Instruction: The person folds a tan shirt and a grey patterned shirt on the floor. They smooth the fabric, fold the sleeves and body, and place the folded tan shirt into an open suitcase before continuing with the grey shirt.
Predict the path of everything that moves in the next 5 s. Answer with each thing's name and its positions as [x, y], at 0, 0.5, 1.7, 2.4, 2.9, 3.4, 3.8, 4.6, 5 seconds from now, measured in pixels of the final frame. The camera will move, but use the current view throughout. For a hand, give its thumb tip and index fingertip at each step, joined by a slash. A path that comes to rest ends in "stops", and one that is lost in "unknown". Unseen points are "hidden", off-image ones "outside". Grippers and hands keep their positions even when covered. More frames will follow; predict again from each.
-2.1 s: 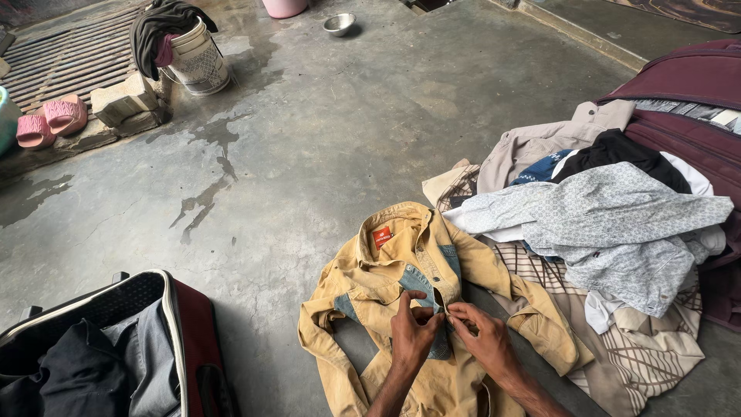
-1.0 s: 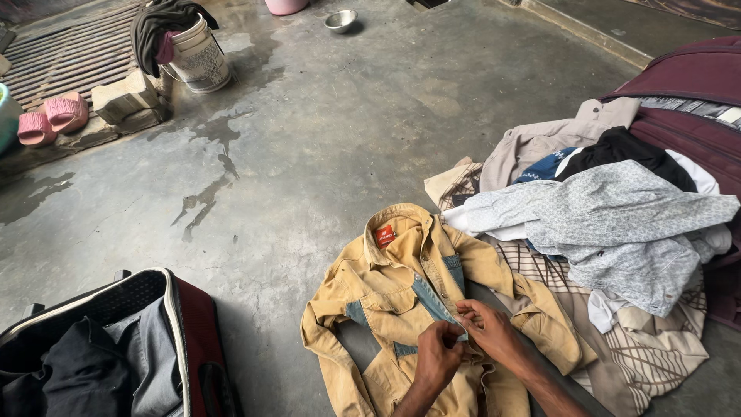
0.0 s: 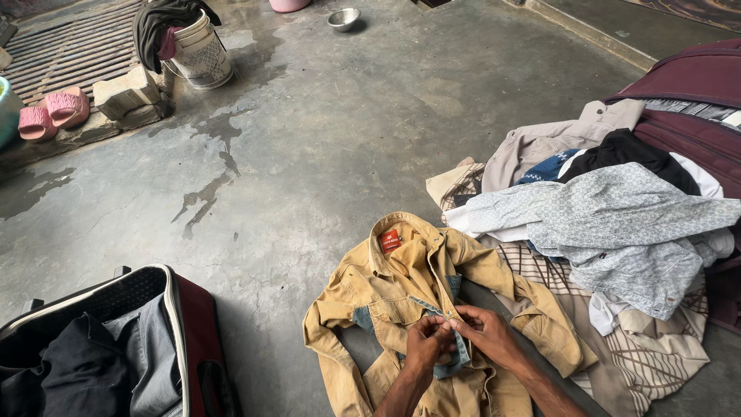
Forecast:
tan long-sleeved shirt: [426, 313] [427, 315] [428, 316] [433, 331] [439, 332] stops
left hand: [447, 325]/[445, 326] [438, 314]/[433, 313] [447, 325]/[438, 318] [447, 320]/[450, 320] [444, 312]/[440, 318] [445, 313]/[446, 312] [446, 317]/[446, 313] [476, 342]/[474, 333] [444, 315]/[440, 312]
right hand: [453, 325]/[450, 314] [456, 322]/[458, 314] [458, 329]/[459, 329] [454, 323]/[458, 308] [457, 321]/[459, 311] [459, 320]/[456, 309] [457, 328]/[451, 316] [466, 311]/[462, 295] [471, 302]/[470, 293]

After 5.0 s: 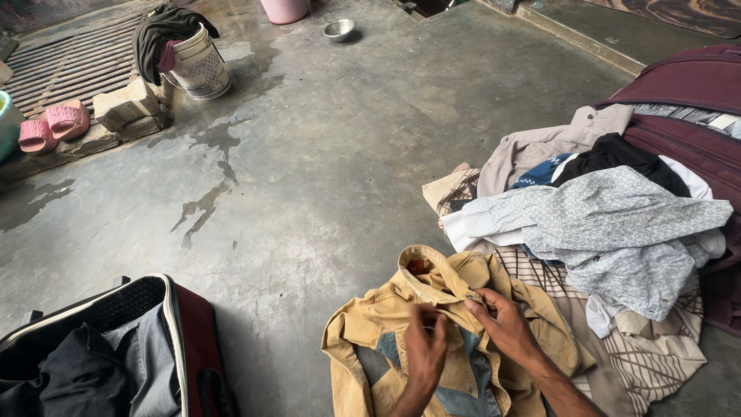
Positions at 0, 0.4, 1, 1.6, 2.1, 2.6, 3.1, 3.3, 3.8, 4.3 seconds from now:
tan long-sleeved shirt: [440, 338] [440, 341] [442, 344] [443, 348] [441, 346] [442, 346] [440, 345] [428, 348] stops
left hand: [441, 318]/[436, 314] [442, 316]/[440, 309] [441, 306]/[440, 312] [445, 313]/[442, 309] [446, 314]/[444, 318] [443, 316]/[441, 317] [442, 329]/[444, 330] [471, 385]/[477, 383] [389, 355]/[398, 328] [367, 312]/[373, 299]
right hand: [468, 304]/[466, 295] [470, 303]/[469, 298] [459, 313]/[456, 299] [457, 318]/[459, 304] [460, 320]/[463, 311] [459, 326]/[459, 322] [464, 331]/[461, 324] [496, 301]/[485, 272] [488, 300]/[486, 293] [501, 310]/[495, 277]

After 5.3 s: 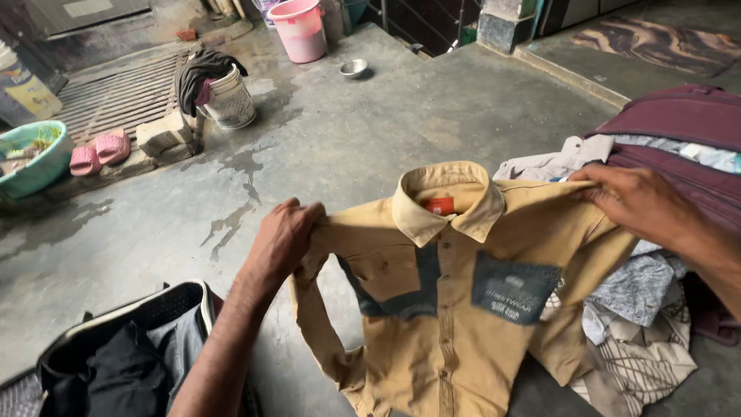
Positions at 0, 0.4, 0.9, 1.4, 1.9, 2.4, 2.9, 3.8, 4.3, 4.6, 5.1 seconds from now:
tan long-sleeved shirt: [446, 301] [444, 297] [417, 224] [417, 299] [401, 321] [386, 303] [477, 334] [437, 284] [413, 344] [406, 329] [401, 286]
left hand: [307, 226]/[311, 222] [322, 211]/[324, 210] [254, 242]/[265, 219] [442, 390]/[436, 341] [350, 407]/[357, 386] [234, 273]/[254, 269] [401, 338]/[386, 301] [302, 240]/[298, 222] [309, 327]/[307, 301] [361, 299]/[347, 284] [314, 245]/[305, 232]
right hand: [582, 198]/[574, 181] [553, 184]/[542, 169] [563, 265]/[546, 252] [434, 358]/[431, 339] [481, 344]/[467, 320] [517, 259]/[515, 255] [522, 293]/[512, 261] outside/[505, 403] [446, 280]/[443, 279] [434, 240]/[434, 216] [469, 199]/[479, 186]

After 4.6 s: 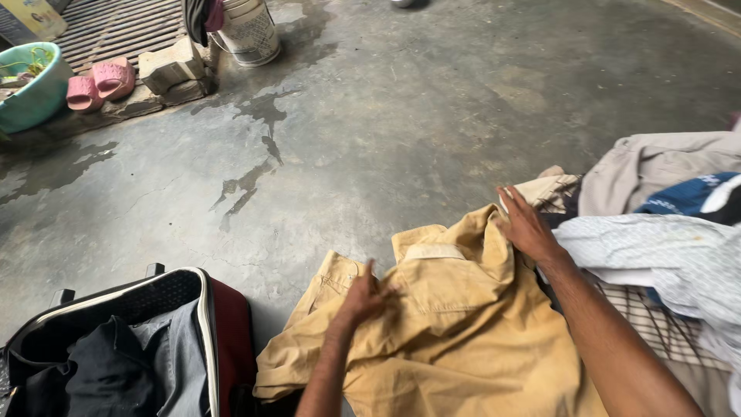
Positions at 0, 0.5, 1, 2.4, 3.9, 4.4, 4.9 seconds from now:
tan long-sleeved shirt: [452, 336] [449, 283] [459, 296] [462, 323] [499, 344] [467, 291] [461, 274]
left hand: [394, 291]/[377, 268] [338, 220]/[326, 201] outside [264, 221]/[248, 209] outside [404, 272]/[383, 229] [403, 289]/[372, 225]
right hand: [498, 223]/[501, 191] [555, 169]/[573, 152] [530, 322]/[518, 288] outside outside [465, 225]/[467, 217] [472, 181]/[472, 171]

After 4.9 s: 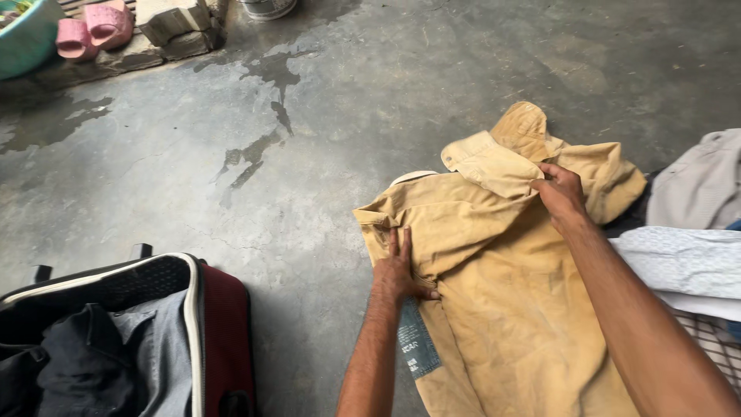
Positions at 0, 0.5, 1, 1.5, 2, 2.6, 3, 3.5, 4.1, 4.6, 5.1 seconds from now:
tan long-sleeved shirt: [504, 295] [508, 306] [507, 309] [502, 317] [508, 326] [515, 343] [518, 336] [523, 332] [480, 307] [464, 288] [463, 285]
left hand: [433, 305]/[402, 224] [433, 308]/[401, 228] [434, 307]/[403, 225] [428, 298]/[391, 221] [411, 245]/[421, 221] [380, 275]/[384, 260] [401, 269]/[384, 257] [403, 248]/[359, 229] [417, 251]/[411, 231] [566, 235]/[571, 208] [553, 166]/[538, 174]
right hand: [530, 183]/[530, 170] [545, 204]/[543, 193] [522, 218]/[497, 202] [630, 385]/[621, 341] outside/[585, 373] outside outside [457, 358]/[467, 313] [512, 275]/[521, 250] [560, 352]/[591, 331] [558, 350]/[595, 331]

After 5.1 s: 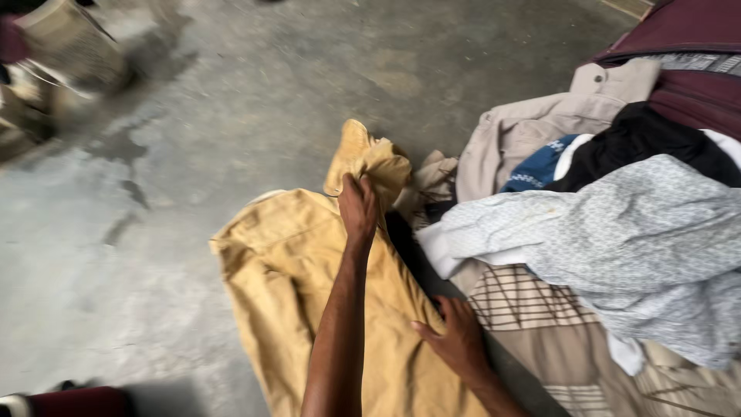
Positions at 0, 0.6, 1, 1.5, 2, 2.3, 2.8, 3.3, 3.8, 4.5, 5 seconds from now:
tan long-sleeved shirt: [324, 301] [327, 320] [317, 314] [317, 297] [295, 302] [288, 307] [287, 318] [320, 324] [323, 329] [328, 348] [320, 358]
left hand: [368, 177]/[362, 186] [280, 236]/[275, 239] [340, 299]/[338, 275] [344, 310]/[345, 282] [341, 309]/[343, 281] [340, 311]/[342, 281] [334, 314]/[336, 285] [296, 292]/[291, 280] [336, 314]/[342, 296] [347, 345]/[342, 335] [380, 356]/[374, 351]
right hand: [418, 326]/[442, 298] outside/[383, 390] [377, 314]/[378, 295] [352, 203]/[346, 188] [319, 75]/[321, 70] [177, 131]/[156, 135] [254, 296]/[257, 288] [389, 391]/[396, 357] [370, 399]/[367, 366] outside [417, 414]/[418, 392]

